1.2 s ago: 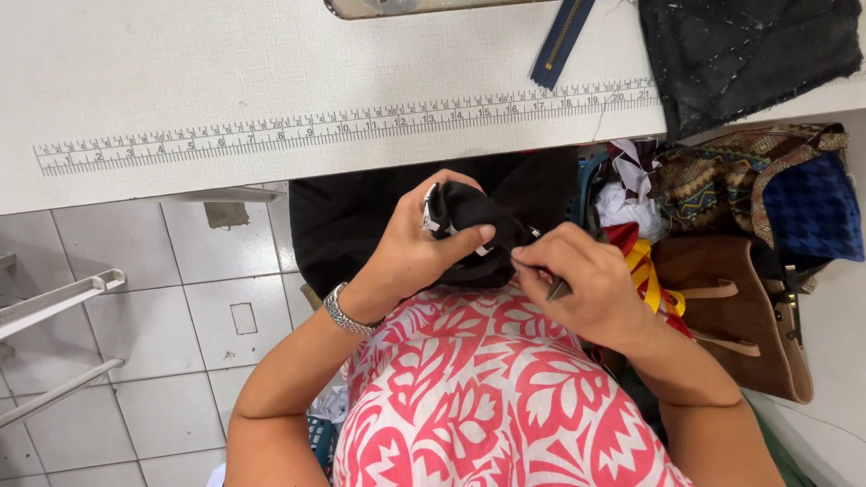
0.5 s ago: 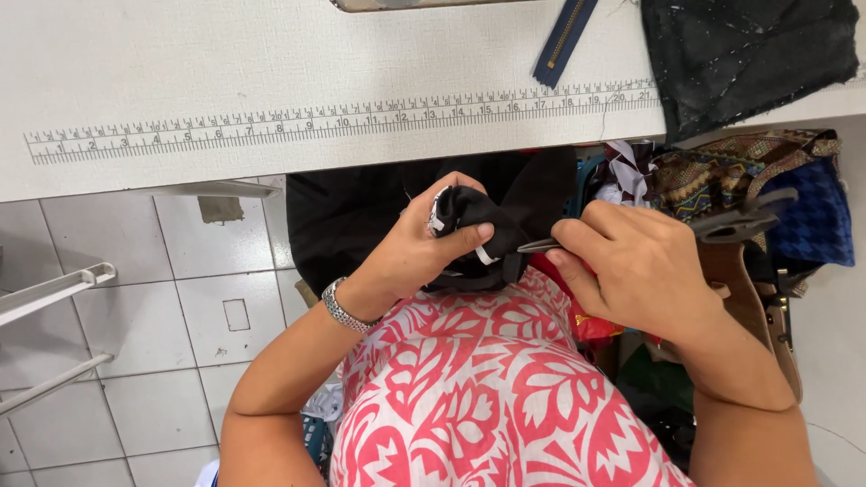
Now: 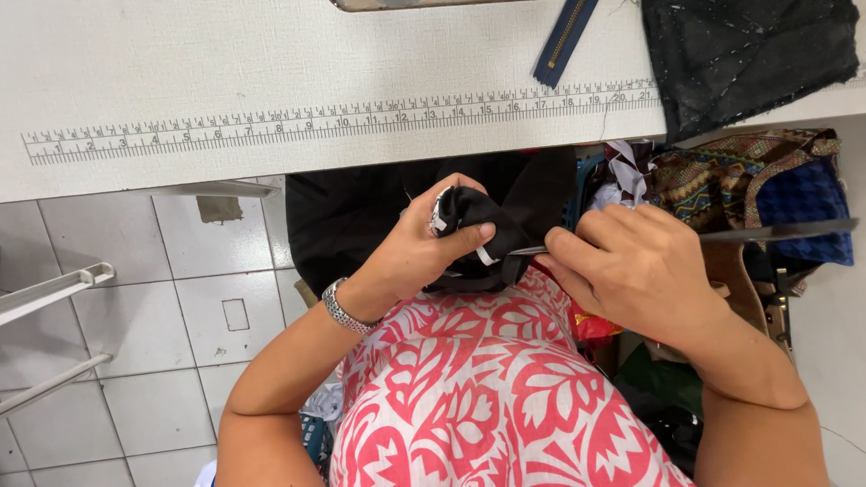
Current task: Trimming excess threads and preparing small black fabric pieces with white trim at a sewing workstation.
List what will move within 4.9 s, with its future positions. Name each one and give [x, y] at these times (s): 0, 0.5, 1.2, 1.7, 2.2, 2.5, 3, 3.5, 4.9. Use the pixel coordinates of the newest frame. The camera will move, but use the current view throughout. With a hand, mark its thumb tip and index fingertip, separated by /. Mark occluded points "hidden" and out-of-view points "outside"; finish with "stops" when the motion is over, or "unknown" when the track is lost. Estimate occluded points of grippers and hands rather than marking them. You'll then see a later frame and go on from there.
black fabric piece with white trim: [483, 235] [485, 236] [477, 230] [484, 237] [481, 240] [482, 241] [486, 242] [486, 241] [481, 215]
large metal scissors: [670, 239] [669, 250] [569, 273] [638, 204] [668, 221] [670, 222] [669, 237] [674, 241] [585, 252]
left hand: [495, 234]/[493, 209] [498, 233]/[496, 207] [478, 199]/[474, 187] [480, 209]/[486, 199] [475, 210]/[484, 202] [480, 212]/[476, 205] [485, 210]/[483, 210] [485, 212]/[483, 211] [518, 253]/[503, 232]
right hand: [546, 254]/[560, 248] [546, 255]/[557, 250] [526, 299]/[505, 288] [559, 247]/[578, 237] [541, 250]/[561, 240] [525, 255]/[566, 242] [518, 268]/[559, 247] [532, 265]/[565, 241] [539, 233]/[539, 218]

